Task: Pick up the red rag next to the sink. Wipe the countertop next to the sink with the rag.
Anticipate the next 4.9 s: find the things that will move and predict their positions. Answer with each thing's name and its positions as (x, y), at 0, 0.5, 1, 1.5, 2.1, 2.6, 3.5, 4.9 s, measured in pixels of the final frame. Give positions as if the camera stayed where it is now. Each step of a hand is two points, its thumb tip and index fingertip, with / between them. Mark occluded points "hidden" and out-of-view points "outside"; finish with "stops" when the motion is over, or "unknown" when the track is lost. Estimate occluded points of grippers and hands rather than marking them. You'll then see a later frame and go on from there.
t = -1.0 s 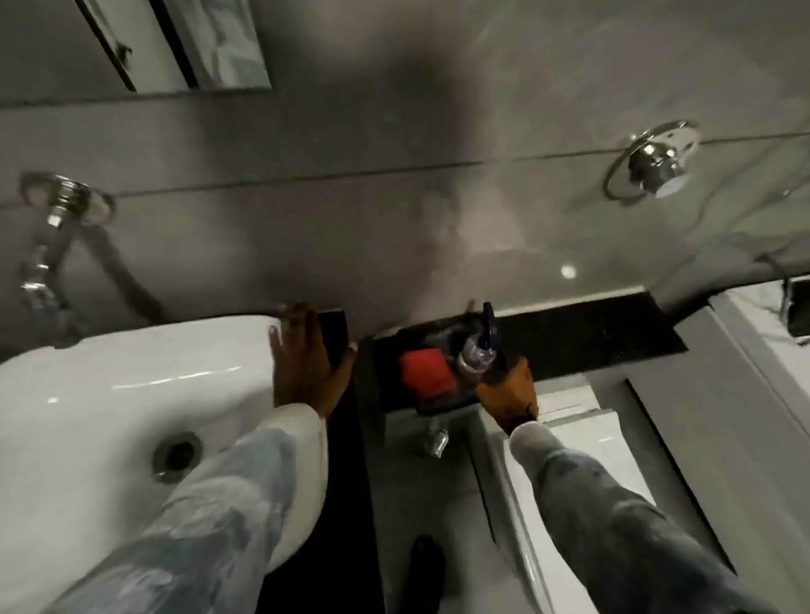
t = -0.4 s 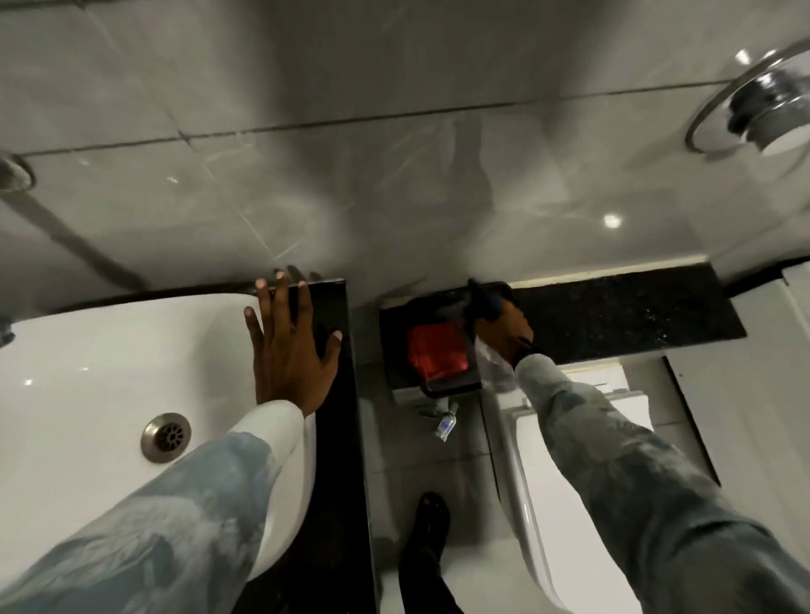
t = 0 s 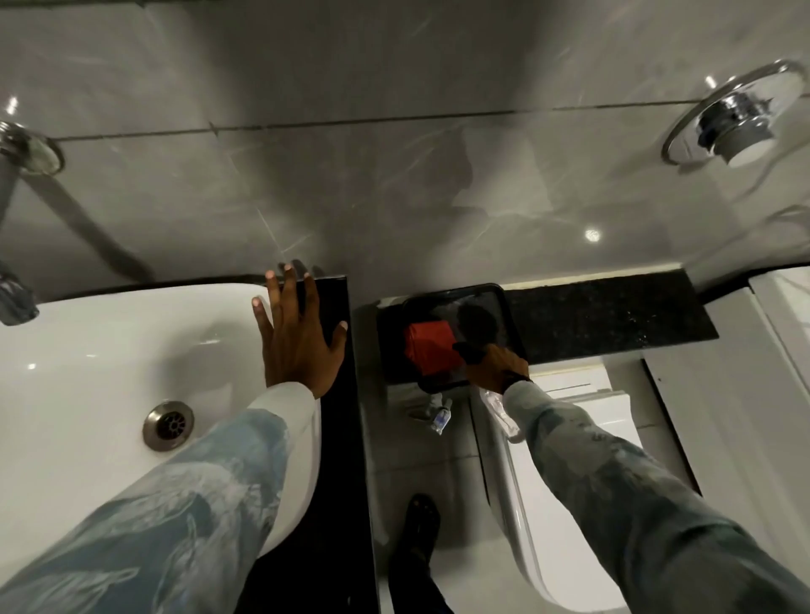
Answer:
red rag: (432, 347) (432, 347) (432, 347) (436, 348) (410, 543) outside (341, 612) outside
clear spray bottle with dark blue trigger: (491, 390) (481, 324) stops
left hand: (342, 321)/(306, 276) (341, 322)/(309, 275) (391, 336)/(386, 308) (432, 342)/(415, 333) (390, 570)/(384, 528) outside/(328, 589) outside/(357, 594) outside
right hand: (456, 349)/(471, 350) (475, 317)/(487, 316) (464, 352)/(476, 367) (440, 366)/(445, 368) (422, 544)/(436, 550) (368, 538)/(394, 515) (229, 487)/(242, 416) (237, 482)/(248, 414)

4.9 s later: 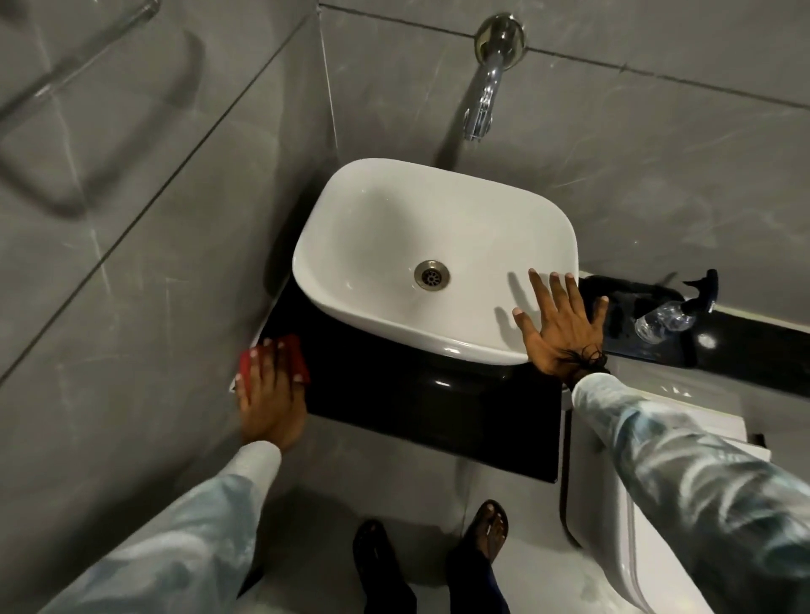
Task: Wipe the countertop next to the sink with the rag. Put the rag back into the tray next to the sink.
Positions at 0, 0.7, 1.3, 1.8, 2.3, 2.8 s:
red rag: (275, 363) (324, 393) (411, 484) (577, 443) (633, 337) (620, 317)
left hand: (289, 379)/(273, 348) (318, 402)/(304, 377) (405, 497)/(397, 483) (565, 436)/(547, 412) (635, 325)/(621, 314) (609, 301)/(606, 291)
right hand: (518, 310)/(535, 271) (435, 379)/(445, 367) (424, 451)/(422, 432) (587, 447)/(617, 451) (652, 346)/(645, 350) (631, 346)/(627, 344)

